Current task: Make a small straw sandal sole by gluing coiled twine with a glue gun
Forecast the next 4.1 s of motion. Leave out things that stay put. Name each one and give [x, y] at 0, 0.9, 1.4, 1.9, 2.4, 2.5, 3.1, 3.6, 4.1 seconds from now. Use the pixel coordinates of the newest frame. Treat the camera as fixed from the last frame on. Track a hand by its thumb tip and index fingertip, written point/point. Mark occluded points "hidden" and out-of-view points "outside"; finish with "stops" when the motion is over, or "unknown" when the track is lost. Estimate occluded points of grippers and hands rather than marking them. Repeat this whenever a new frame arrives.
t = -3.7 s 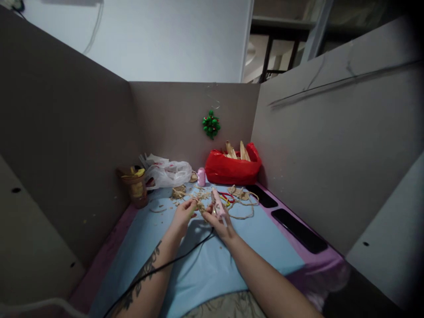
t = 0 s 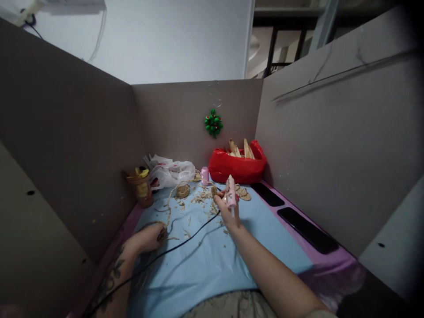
pink glue gun: [231, 193] [220, 200] [225, 200] [225, 201] [225, 201] [225, 201] [224, 201] [221, 204] [219, 205]
small coiled straw sole: [215, 193] [206, 201] [206, 210] [207, 212] [207, 213] [208, 214] [208, 215] stops
long braided twine strand: [167, 219] [167, 230] [169, 232] stops
right hand: [216, 197]/[222, 189] [208, 205]/[214, 192] [212, 205]/[216, 199] [213, 204]/[218, 197] [214, 204]/[217, 197] [214, 203]/[218, 198] [213, 203]/[217, 197] [212, 206]/[215, 203] [211, 207]/[213, 203]

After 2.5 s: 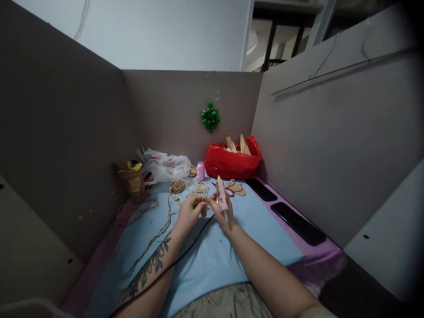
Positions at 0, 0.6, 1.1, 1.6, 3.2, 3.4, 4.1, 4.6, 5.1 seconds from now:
pink glue gun: [221, 195] [221, 195] [217, 199] [215, 200] hidden [232, 191] [218, 196] [215, 197] [224, 197]
small coiled straw sole: [203, 208] [204, 209] [203, 212] [203, 212] hidden [212, 205] [202, 201] [202, 200] [192, 190]
left hand: [205, 203]/[205, 204] [204, 201]/[203, 204] [203, 203]/[203, 206] [203, 203]/[203, 207] [203, 201]/[201, 197] [214, 211]/[214, 211] [203, 200]/[202, 202] [202, 201]/[202, 204] [192, 195]/[192, 195]

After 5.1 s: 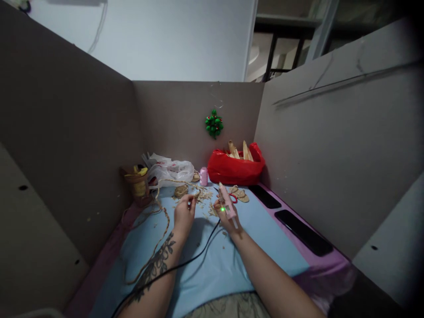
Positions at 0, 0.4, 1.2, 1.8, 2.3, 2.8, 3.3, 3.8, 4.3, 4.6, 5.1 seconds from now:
pink glue gun: [227, 202] [214, 209] [214, 209] [214, 210] [212, 210] [212, 211] [211, 211] [210, 212] [210, 211] [210, 211] [227, 198]
small coiled straw sole: [196, 194] [198, 194] [199, 195] [199, 196] [198, 197] [199, 197] [198, 197] [197, 198] [197, 198] [197, 197] [209, 204]
long braided twine strand: [167, 223] [167, 216] [167, 216] [168, 216] [168, 217] [168, 217] [168, 217] [168, 217] [168, 217] [168, 216] [177, 219]
left hand: [195, 199]/[196, 200] [194, 199]/[195, 200] [194, 200]/[195, 201] [195, 200]/[195, 201] [195, 200]/[195, 202] [195, 200]/[195, 202] [195, 199]/[195, 202] [195, 200]/[195, 202] [194, 200]/[194, 202] [193, 200]/[194, 201] [209, 209]/[207, 211]
right hand: [216, 203]/[218, 194] [207, 213]/[205, 204] [208, 211]/[206, 207] [207, 212]/[208, 214] [207, 213]/[209, 216] [206, 214]/[208, 217] [205, 215]/[207, 217] [205, 215]/[206, 218] [204, 216]/[206, 218] [205, 215]/[207, 218] [214, 202]/[216, 199]

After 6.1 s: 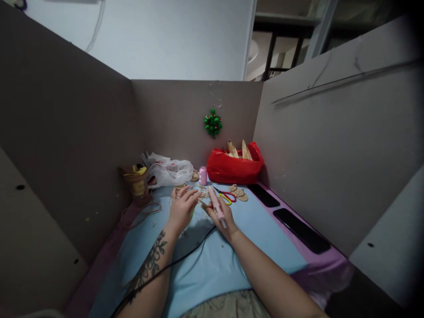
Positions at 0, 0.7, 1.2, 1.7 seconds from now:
pink glue gun: [216, 204] [219, 200] [222, 199] [225, 199]
small coiled straw sole: [201, 202] [204, 204] [207, 207] [209, 208]
long braided twine strand: [170, 208] [169, 209] [170, 217] [174, 217]
left hand: [196, 201]/[202, 195] [198, 204]/[202, 204] stops

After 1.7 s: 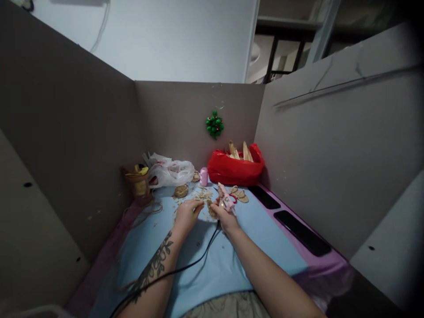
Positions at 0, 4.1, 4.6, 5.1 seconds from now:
long braided twine strand: [175, 217] [178, 225] [129, 285] [128, 287]

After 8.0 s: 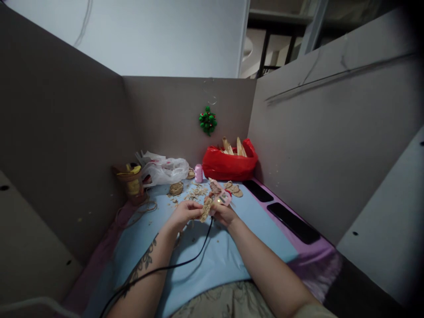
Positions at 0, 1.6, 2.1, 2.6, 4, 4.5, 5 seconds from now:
small coiled straw sole: [206, 208] [205, 207] [205, 209] [202, 204] [199, 199] [202, 203] [205, 201]
left hand: [206, 211]/[203, 210] [205, 210]/[202, 209] [205, 212]/[203, 211] [200, 207]/[202, 207] [196, 204]/[199, 202] [198, 206]/[201, 205] [198, 201]/[199, 201]

